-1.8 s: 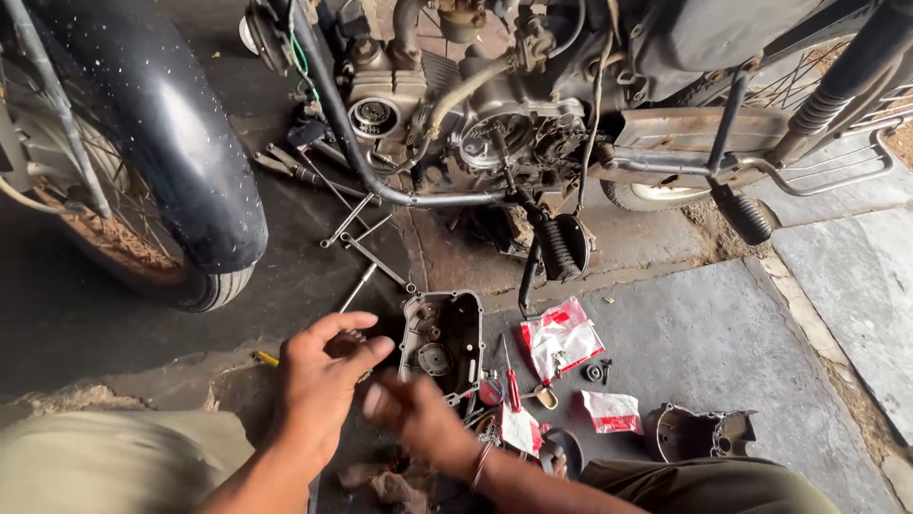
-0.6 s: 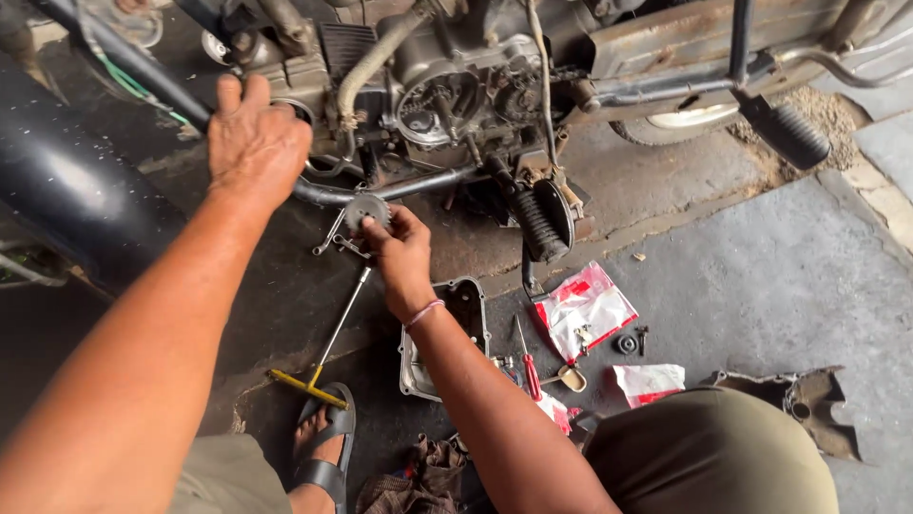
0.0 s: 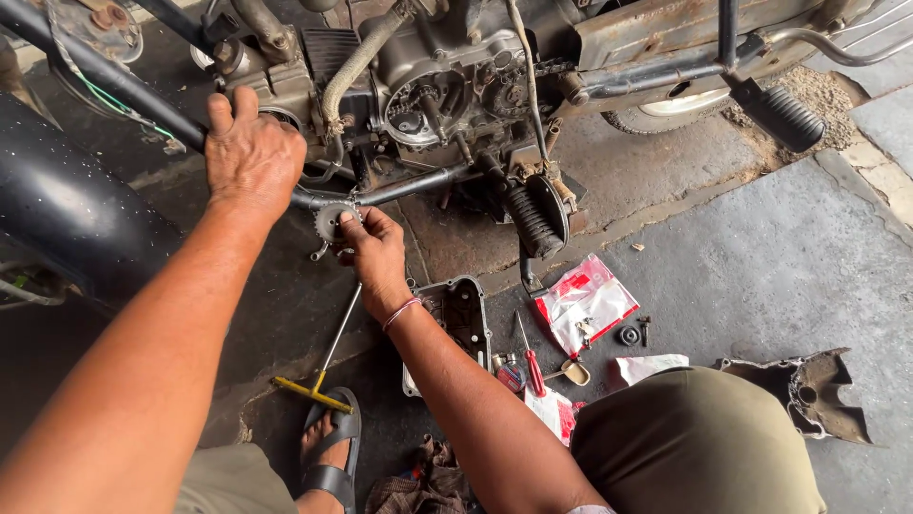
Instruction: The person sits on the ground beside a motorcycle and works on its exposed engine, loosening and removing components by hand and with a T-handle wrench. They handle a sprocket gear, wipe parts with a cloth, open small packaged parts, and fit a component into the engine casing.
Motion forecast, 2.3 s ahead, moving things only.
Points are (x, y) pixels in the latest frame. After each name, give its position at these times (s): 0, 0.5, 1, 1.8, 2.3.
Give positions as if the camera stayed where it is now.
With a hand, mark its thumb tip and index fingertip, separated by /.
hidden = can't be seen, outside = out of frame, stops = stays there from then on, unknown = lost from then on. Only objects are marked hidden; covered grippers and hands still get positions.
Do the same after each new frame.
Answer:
silver toothed sprocket gear: (335, 223) (345, 237) (341, 209) (339, 203) (326, 191)
left hand: (271, 152)/(267, 154) (275, 149)/(259, 143) (278, 131)/(261, 133) (268, 128)/(256, 124) (272, 124)/(277, 125)
right hand: (345, 211)/(338, 220) (344, 208)/(342, 211) (325, 210)/(324, 197) (352, 207)/(356, 183) (342, 202)/(345, 182)

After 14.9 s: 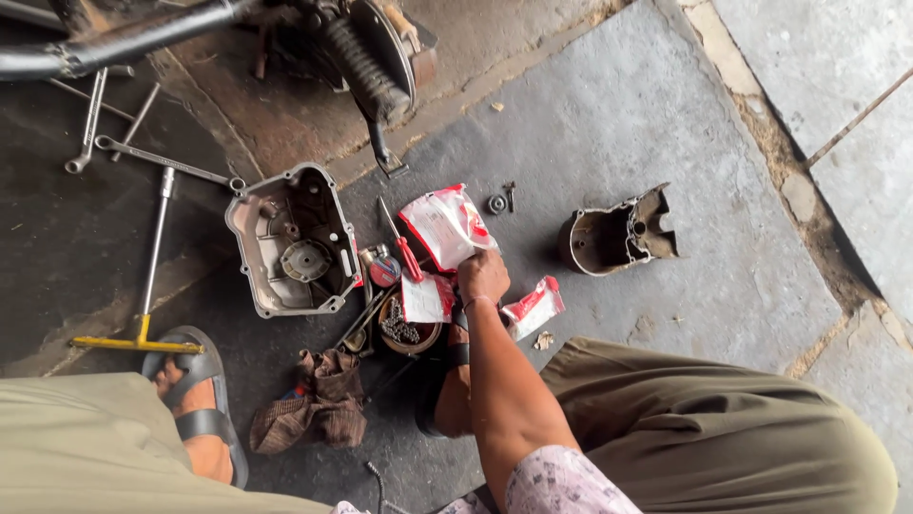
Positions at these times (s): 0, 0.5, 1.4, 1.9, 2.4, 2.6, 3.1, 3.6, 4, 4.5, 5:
small black roller with metal hub: hidden (497, 227) (151, 217) (121, 171) (169, 146) (167, 40) outside hidden hidden hidden hidden
large red and white plastic packet: (448, 227) (451, 217) (402, 223) stops
right hand: (475, 252)/(472, 250) (507, 231)/(499, 234) (176, 227)/(200, 236) (99, 213)/(144, 155) (140, 165)/(185, 121) (142, 59)/(184, 15) outside outside outside (164, 154)/(171, 170) (6, 117)/outside

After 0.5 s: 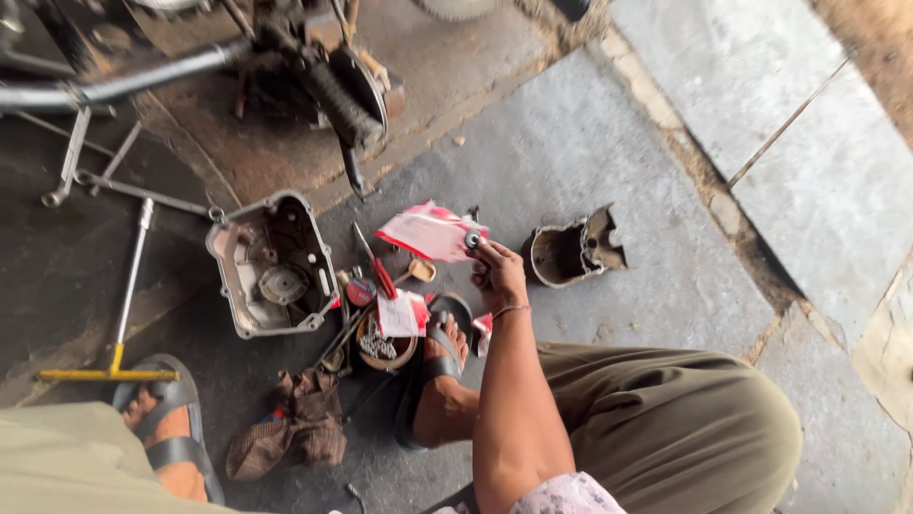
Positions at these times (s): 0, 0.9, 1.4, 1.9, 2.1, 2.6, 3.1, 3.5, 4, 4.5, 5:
silver toothed sprocket gear: hidden hidden hidden hidden hidden hidden hidden hidden hidden (13, 116) outside
small black roller with metal hub: (472, 240) (183, 193) (155, 165) (190, 151) (191, 70) outside hidden hidden hidden hidden hidden
large red and white plastic packet: (429, 233) (384, 231) stops
right hand: (481, 242)/(474, 246) (203, 200)/(220, 212) (135, 198)/(173, 154) (166, 166)/(204, 131) (170, 84)/(205, 51) outside outside (172, 3)/outside (170, 174)/(174, 190) (48, 134)/(41, 89) (31, 131)/(37, 104)

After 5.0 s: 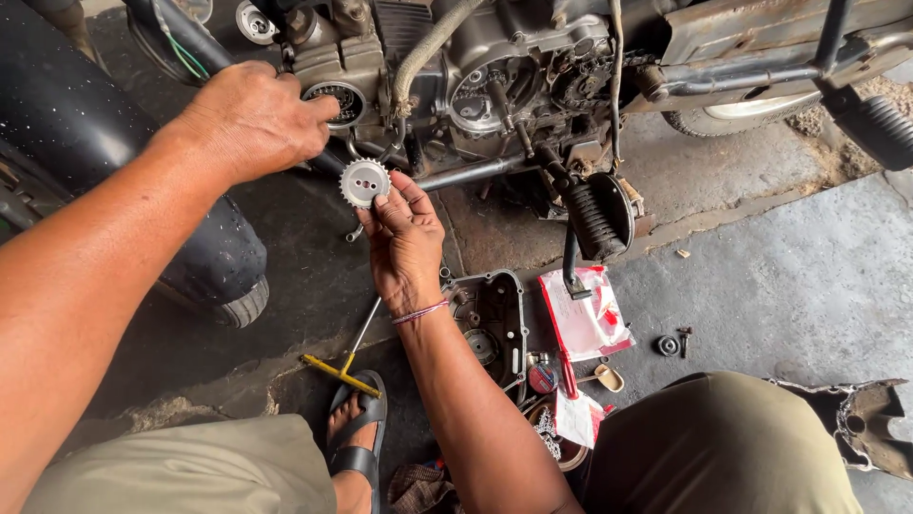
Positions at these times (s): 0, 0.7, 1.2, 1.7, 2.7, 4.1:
silver toothed sprocket gear: (365, 183) (362, 173) (368, 163) (362, 126) stops
left hand: (292, 131)/(290, 137) (302, 140)/(289, 140) (305, 144)/(294, 148) (313, 145)/(301, 149) (322, 153)/(320, 137) (327, 148)/(316, 146)
right hand: (384, 194)/(392, 176) (372, 185)/(374, 175) (399, 149)/(376, 168) (366, 148)/(371, 139) (346, 158)/(362, 136) (351, 157)/(363, 141)

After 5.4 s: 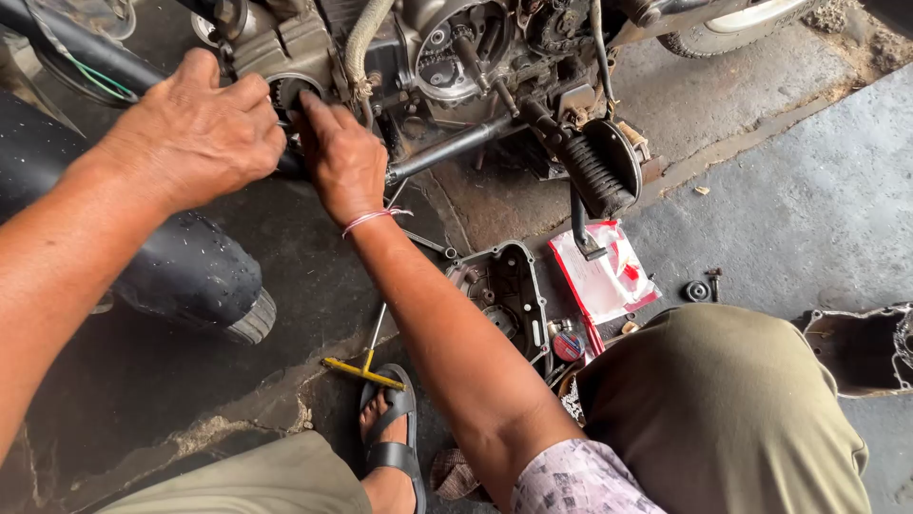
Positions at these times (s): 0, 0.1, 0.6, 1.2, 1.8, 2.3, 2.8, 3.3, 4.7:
silver toothed sprocket gear: (294, 100) (294, 104) (289, 102) (285, 107) (283, 105) (280, 104) (277, 104) stops
left hand: (252, 142)/(245, 138) (251, 147)/(248, 140) (250, 146)/(247, 143) (247, 151)/(248, 148) (237, 150)/(242, 150) (233, 153)/(242, 147) (228, 142)/(243, 143) (241, 142)/(239, 135) (231, 155)/(240, 154)
right hand: (298, 123)/(304, 95) (300, 121)/(304, 93) (324, 166)/(300, 91) (321, 173)/(293, 100) (302, 166)/(287, 93) (304, 162)/(291, 87) (302, 162)/(285, 89) (305, 161)/(290, 95) (299, 173)/(282, 99)

